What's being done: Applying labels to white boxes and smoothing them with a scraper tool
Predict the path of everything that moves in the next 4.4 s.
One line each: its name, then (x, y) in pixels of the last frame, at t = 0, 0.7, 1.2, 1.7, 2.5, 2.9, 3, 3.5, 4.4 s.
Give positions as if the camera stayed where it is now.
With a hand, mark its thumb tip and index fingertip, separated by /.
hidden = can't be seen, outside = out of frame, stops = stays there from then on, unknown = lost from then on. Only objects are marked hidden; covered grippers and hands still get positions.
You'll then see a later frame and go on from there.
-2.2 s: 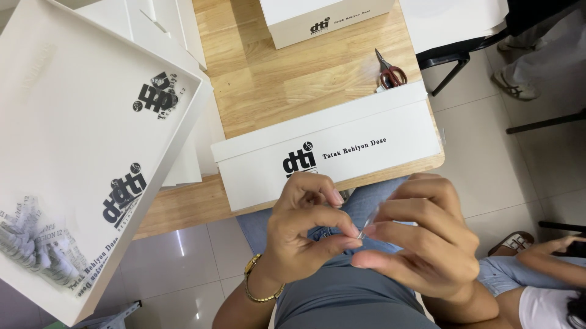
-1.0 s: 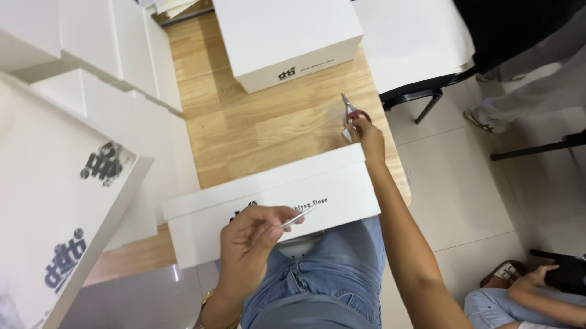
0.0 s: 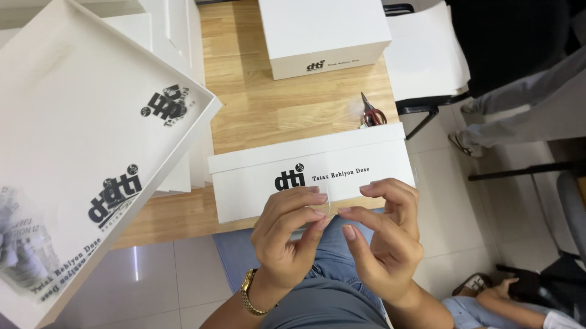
thin label strip: (329, 198) (348, 197) (356, 199) (344, 228) (307, 219) (309, 210) (314, 208) (328, 220) (319, 217)
left hand: (324, 214)/(321, 214) (331, 214)/(330, 209) (334, 217)/(332, 204) (330, 252)/(331, 214) (279, 204)/(277, 207) (290, 227)/(269, 159) (274, 197)/(268, 149) (287, 184)/(281, 166) (283, 182)/(280, 168)
right hand: (350, 225)/(345, 213) (350, 218)/(340, 213) (344, 231)/(353, 216) (369, 237)/(369, 238) (303, 226)/(312, 224) (311, 208)/(326, 210) (316, 204)/(332, 206) (328, 224)/(342, 214) (315, 219)/(333, 212)

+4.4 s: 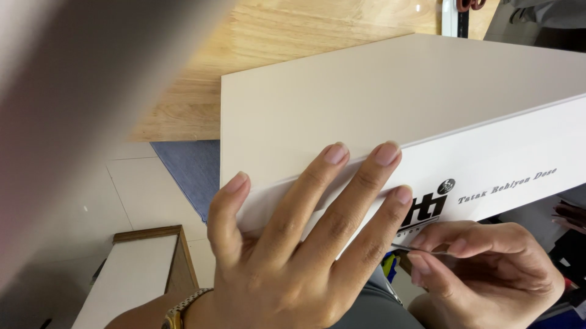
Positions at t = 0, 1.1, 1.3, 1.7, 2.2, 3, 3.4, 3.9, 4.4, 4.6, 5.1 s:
long white box with dti logo: (403, 142) (405, 143) (406, 143) (410, 140) (409, 144) (411, 144) (418, 145) (423, 147) (425, 147) (429, 147) (431, 146)
thin label strip: (417, 250) (422, 241) (423, 240) (424, 236) (419, 234) (416, 229) (415, 230) (421, 229) (419, 223) stops
left hand: (394, 202)/(408, 175) (398, 212)/(409, 192) (400, 218)/(408, 198) (396, 239)/(416, 209) (399, 232)/(412, 208) (401, 226)/(412, 204) (399, 225)/(398, 220) (409, 238)/(386, 240) (409, 238)/(392, 237) (409, 237)/(400, 232) (412, 243)/(403, 237)
right hand: (408, 252)/(454, 256) (417, 240)/(455, 250) (415, 239)/(454, 251) (412, 233)/(454, 251) (411, 234)/(454, 251) (402, 236)/(454, 248) (402, 234)/(456, 244) (448, 217)/(467, 222) (446, 211)/(460, 209) stops

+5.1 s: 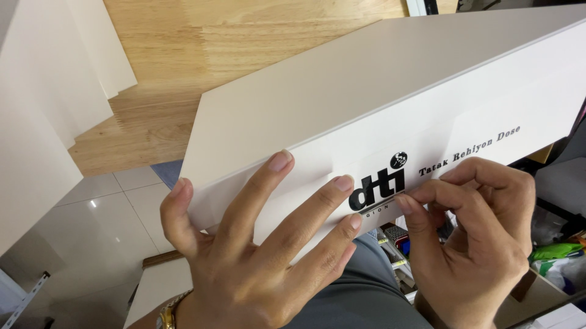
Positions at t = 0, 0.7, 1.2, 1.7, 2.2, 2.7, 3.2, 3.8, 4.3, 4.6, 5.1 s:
long white box with dti logo: (378, 130) (381, 129) (395, 129) (413, 133) (429, 137) (432, 163) (432, 154) (419, 169) (409, 158) (403, 152) (391, 131)
thin label strip: (379, 203) (378, 203) (384, 203) (383, 201) (399, 234) stops
black and white scraper: (421, 7) (421, 7) (421, 7) (421, 7) (421, 7) (421, 7) (421, 7) (421, 7) (426, 7) (430, 6) (435, 6)
left hand: (358, 225)/(349, 220) (356, 224)/(346, 223) (361, 225)/(352, 220) (366, 242)/(356, 224) (373, 246)/(322, 245) (381, 263)/(320, 258) (341, 245)/(407, 161) (348, 254)/(400, 188) (365, 249)/(374, 191) (355, 245)/(373, 186) (389, 241)/(329, 168)
right hand: (405, 186)/(416, 185) (404, 186)/(433, 192) (382, 259)/(382, 223) (409, 235)/(401, 199) (372, 253)/(353, 214) (416, 228)/(404, 193) (491, 247)/(463, 219) (491, 202)/(513, 155) (411, 242)/(409, 186) (439, 209)/(454, 147) (441, 18)/(454, 9)

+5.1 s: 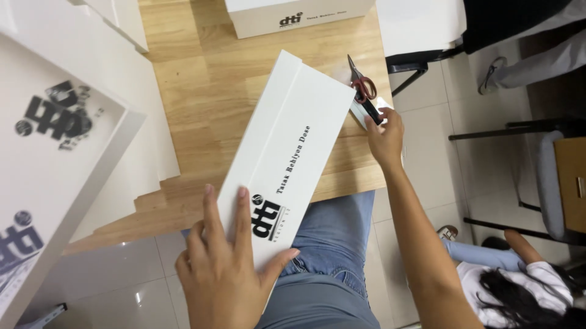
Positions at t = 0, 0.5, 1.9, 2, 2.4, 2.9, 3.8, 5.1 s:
long white box with dti logo: (279, 174) (271, 180) (250, 171) (252, 173) (249, 172) (249, 172) (254, 173) (262, 181)
black and white scraper: (368, 111) (346, 128) (311, 204) (312, 211) (311, 214) (309, 202) (312, 192) (408, 214)
left hand: (299, 247)/(240, 190) (283, 236)/(225, 189) (314, 236)/(260, 165) (314, 236)/(260, 165) (312, 230)/(258, 164) (312, 233)/(260, 164) (315, 236)/(262, 165) (327, 279)/(295, 205)
right hand: (366, 118)/(377, 112) (344, 137)/(353, 137) (301, 207)/(303, 184) (303, 212)/(303, 189) (302, 214)/(302, 194) (300, 203)/(300, 187) (296, 194)/(295, 178) (406, 218)/(420, 183)

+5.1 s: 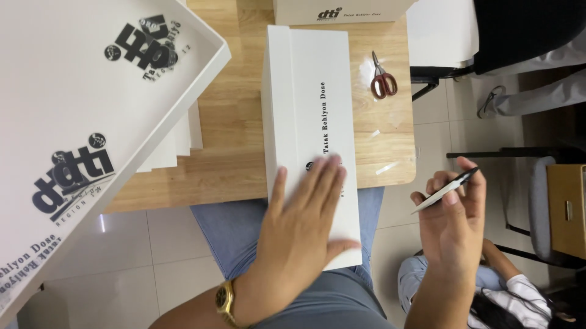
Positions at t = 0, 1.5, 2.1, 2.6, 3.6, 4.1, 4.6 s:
black and white scraper: (446, 190) (368, 163) (363, 185) (367, 190) (420, 174) (418, 180) (362, 154)
left hand: (364, 246)/(343, 170) (354, 253)/(369, 225) (353, 254)/(368, 228) (353, 250)/(367, 227) (365, 263)/(348, 188) (372, 259)/(350, 175) (373, 274)/(374, 196)
right hand: (445, 193)/(459, 163) (347, 168)/(355, 149) (346, 182)/(348, 167) (348, 187)/(352, 169) (404, 179)/(425, 151) (406, 184)/(425, 157) (358, 160)/(372, 138)

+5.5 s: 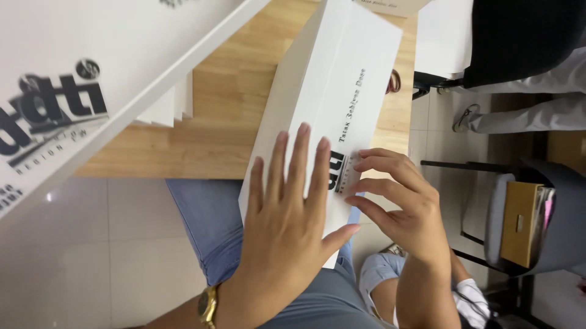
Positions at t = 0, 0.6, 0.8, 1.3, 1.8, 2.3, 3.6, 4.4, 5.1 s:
left hand: (356, 225)/(326, 143) (353, 220)/(321, 139) (352, 219)/(321, 139) (352, 217)/(321, 139) (356, 218)/(322, 139) (353, 220)/(322, 139) (357, 211)/(322, 139) (357, 214)/(321, 139) (352, 217)/(321, 139)
right hand: (348, 195)/(355, 190) (334, 186)/(340, 186) (333, 186)/(338, 185) (337, 187)/(342, 190) (332, 186)/(336, 188) (339, 185)/(337, 185) (343, 182)/(339, 186) (340, 184)/(339, 188) (335, 193)/(337, 186)

